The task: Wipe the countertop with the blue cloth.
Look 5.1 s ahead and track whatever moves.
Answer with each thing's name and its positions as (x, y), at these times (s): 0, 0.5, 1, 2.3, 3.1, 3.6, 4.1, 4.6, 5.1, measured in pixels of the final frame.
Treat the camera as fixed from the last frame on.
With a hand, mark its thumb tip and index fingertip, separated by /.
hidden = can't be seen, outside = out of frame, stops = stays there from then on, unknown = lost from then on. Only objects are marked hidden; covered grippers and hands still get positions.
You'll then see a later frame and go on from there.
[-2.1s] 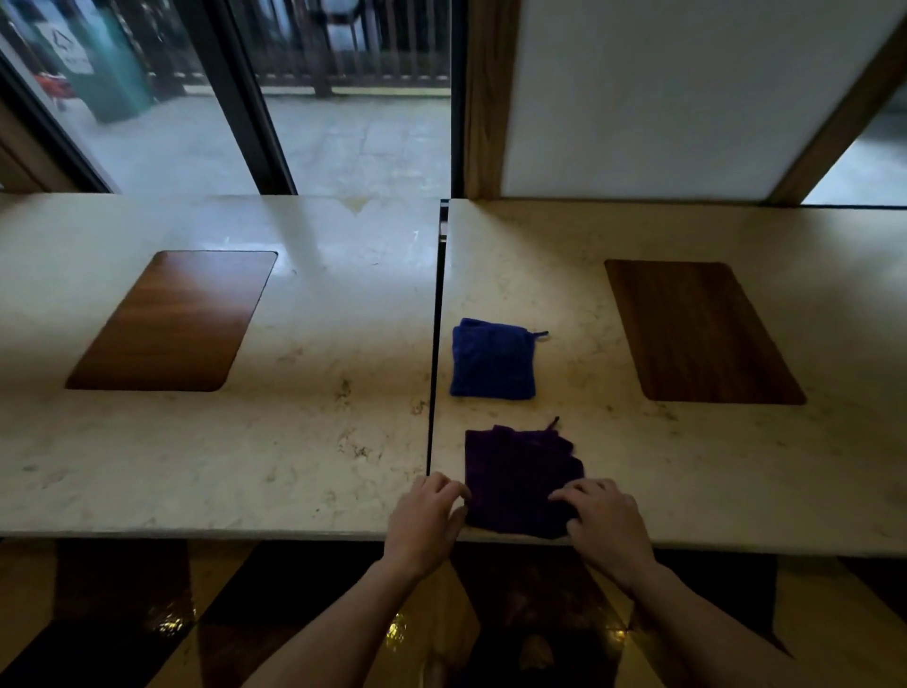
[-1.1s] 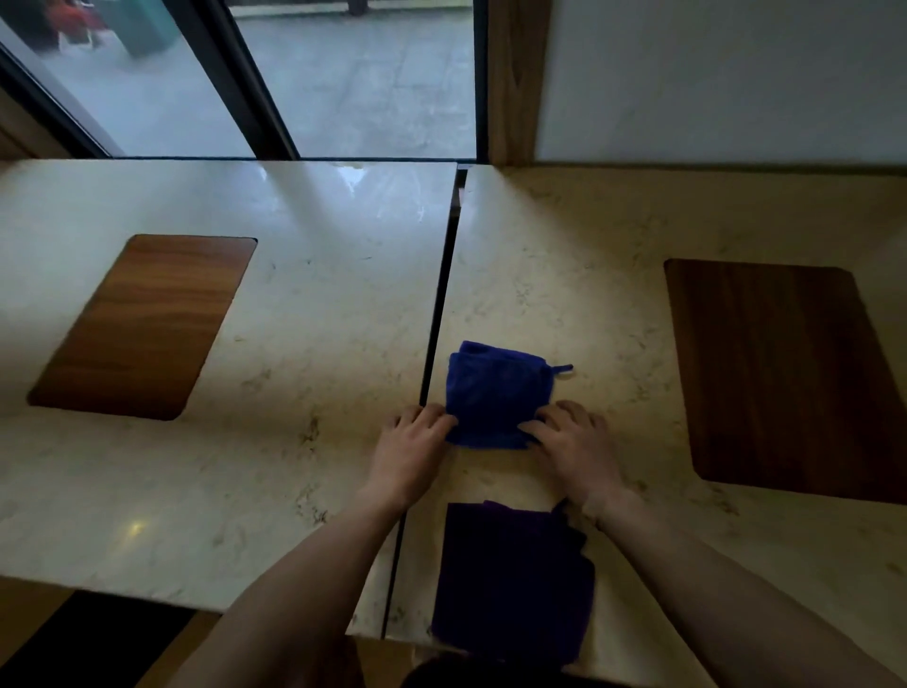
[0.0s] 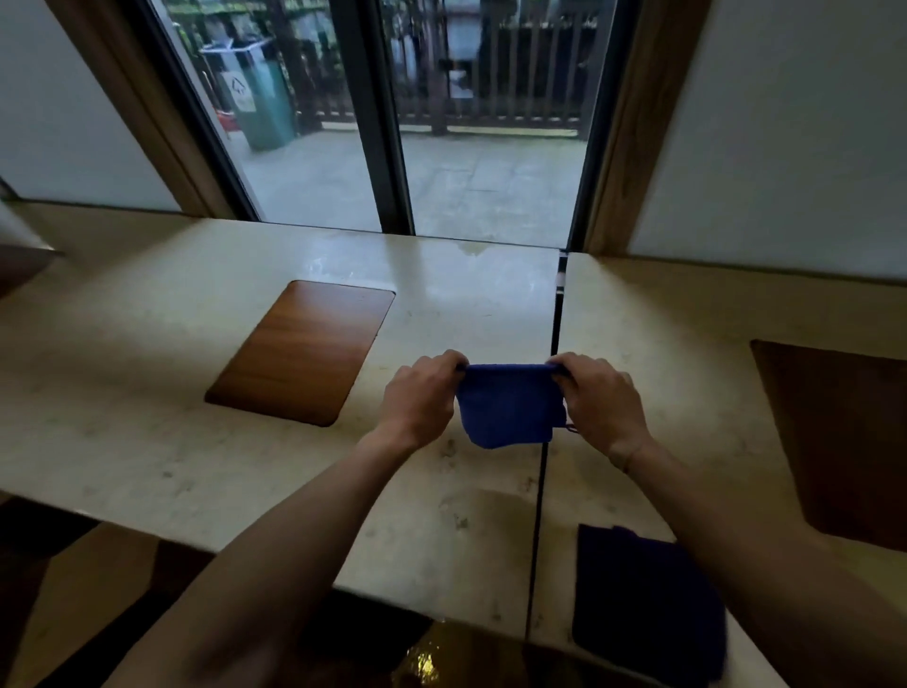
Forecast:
blue cloth: (510, 403) (466, 509) (461, 546) (514, 341) (448, 267) (409, 379) (358, 537) (477, 353) (437, 253)
left hand: (447, 372)/(459, 365) (421, 518)/(433, 510) (413, 562)/(423, 545) (358, 362)/(349, 344) (355, 365)/(347, 345) (355, 360)/(347, 341) (346, 364)/(349, 344) (304, 357)/(322, 337) (303, 362)/(322, 339)
right hand: (557, 369)/(546, 365) (524, 542)/(512, 522) (463, 572)/(471, 536) (487, 332)/(505, 312) (423, 267)/(422, 253) (375, 396)/(375, 371) (316, 568)/(339, 511) (454, 332)/(472, 314) (412, 249)/(416, 235)

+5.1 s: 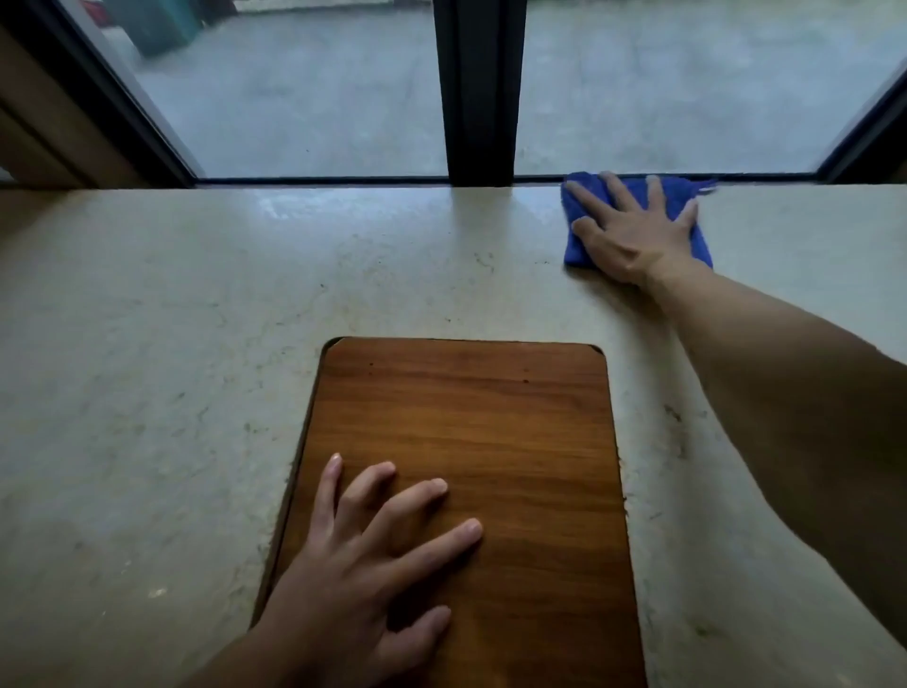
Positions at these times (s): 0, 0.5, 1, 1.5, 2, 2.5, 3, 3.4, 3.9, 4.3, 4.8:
blue cloth: (635, 223) outside outside (567, 662) (520, 226) (364, 434) outside outside (363, 344) (342, 208) (183, 459)
left hand: (448, 615)/(471, 524) (423, 653)/(435, 557) outside/(183, 586) (147, 534)/(166, 458) (158, 548)/(175, 462) (147, 533)/(164, 454) outside/(54, 604) outside (44, 483)/(57, 421) (47, 493)/(59, 425) (27, 485)/(36, 420)
right hand: (579, 221)/(573, 185) outside/(535, 654) outside (471, 567)/(523, 484) (476, 200)/(503, 172) (321, 467)/(294, 414) outside outside (314, 294)/(348, 251) (295, 206)/(290, 180) (142, 470)/(114, 416)

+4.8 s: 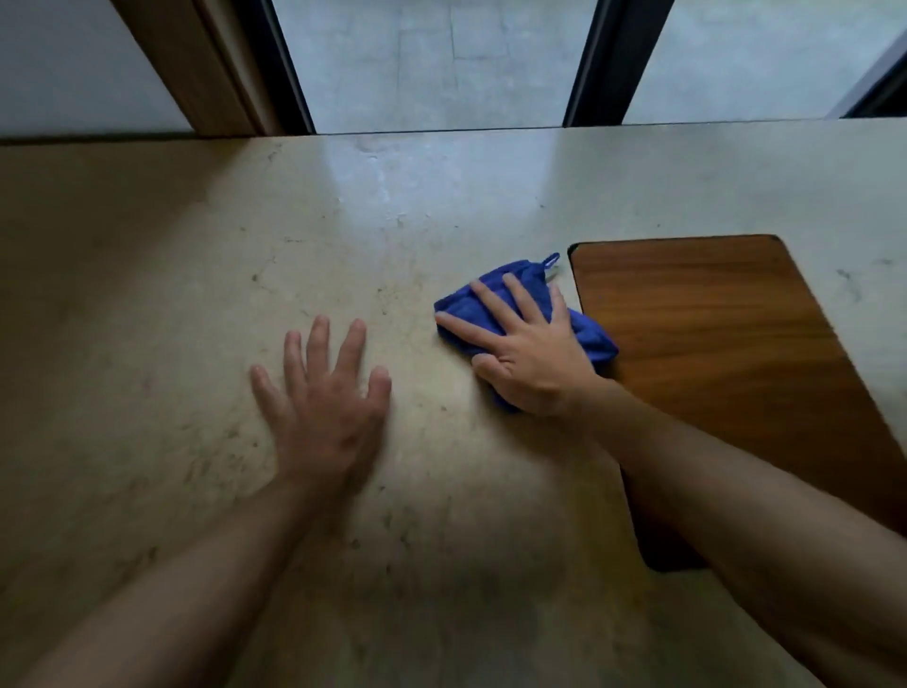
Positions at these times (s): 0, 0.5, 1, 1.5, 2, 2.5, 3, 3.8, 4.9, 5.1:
blue cloth: (520, 329) outside outside (463, 313) (428, 154) (367, 342) outside (325, 330) (189, 469) outside
left hand: (377, 368)/(355, 321) (287, 484)/(288, 411) (202, 415)/(194, 371) (203, 416)/(195, 373) (211, 427)/(199, 375) (201, 414)/(190, 365) (34, 527)/(78, 438) (29, 472)/(32, 417) (20, 478)/(37, 413) outside/(17, 426)
right hand: (477, 345)/(447, 304) outside outside/(439, 626) (406, 284)/(419, 239) (385, 154)/(374, 129) (324, 379)/(291, 339) outside (275, 312)/(296, 265) (137, 547)/(105, 496) outside

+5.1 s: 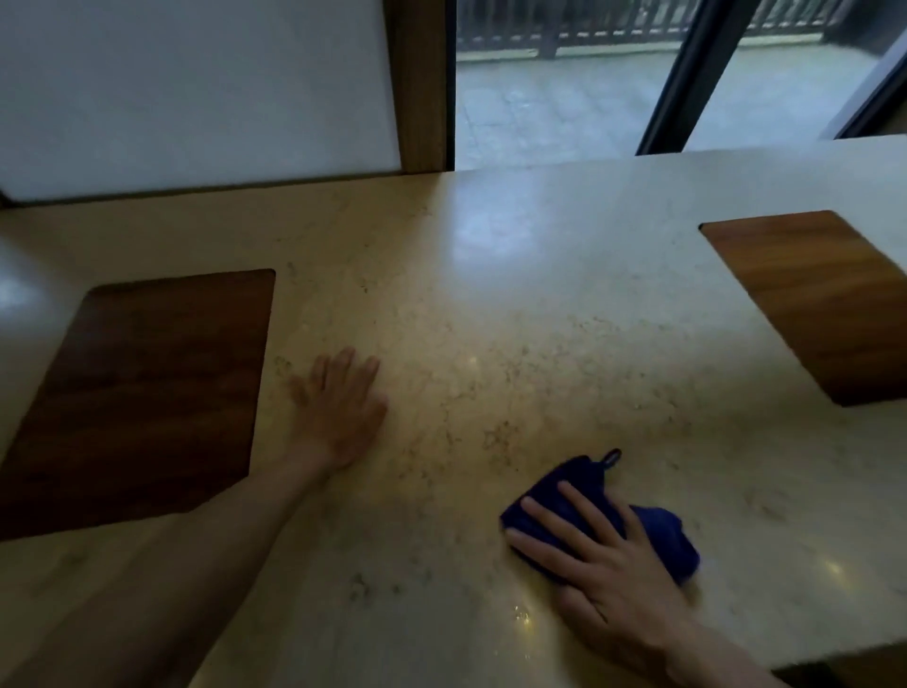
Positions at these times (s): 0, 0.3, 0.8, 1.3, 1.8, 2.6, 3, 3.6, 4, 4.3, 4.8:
blue cloth: (595, 532) (600, 648) (471, 369) (432, 201) (378, 255) (376, 352) (375, 408) (334, 225) (297, 446) outside outside
left hand: (379, 395)/(369, 360) (302, 416)/(298, 380) (219, 371)/(208, 352) (223, 383)/(208, 356) (222, 372)/(207, 348) (175, 402)/(167, 378) (158, 381)/(154, 358) (158, 385)/(153, 361) (145, 420)/(133, 390) outside outside
right hand: (559, 599)/(518, 535) (523, 598)/(542, 536) (422, 335)/(446, 298) (390, 191)/(403, 176) (347, 276)/(328, 262) unknown

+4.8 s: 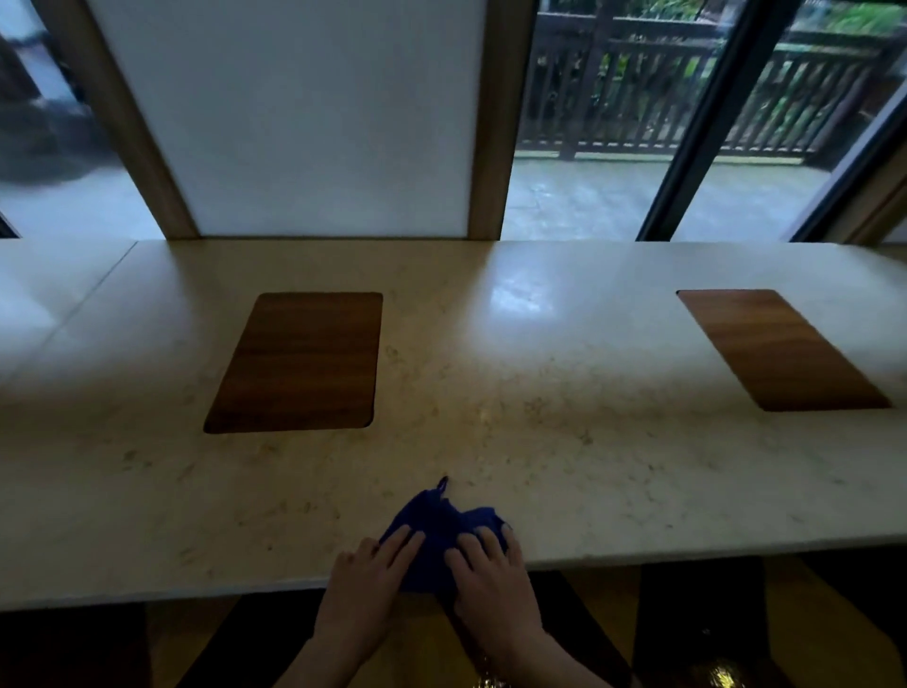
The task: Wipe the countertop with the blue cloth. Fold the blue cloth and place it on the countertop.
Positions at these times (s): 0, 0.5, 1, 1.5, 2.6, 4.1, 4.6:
blue cloth: (439, 539) (474, 557) (737, 525) outside outside outside outside
left hand: (396, 601)/(416, 532) (465, 556)/(463, 538) (730, 481)/(724, 491) outside outside outside outside
right hand: (457, 613)/(452, 583) (491, 587)/(482, 558) (758, 543)/(770, 533) outside outside outside outside

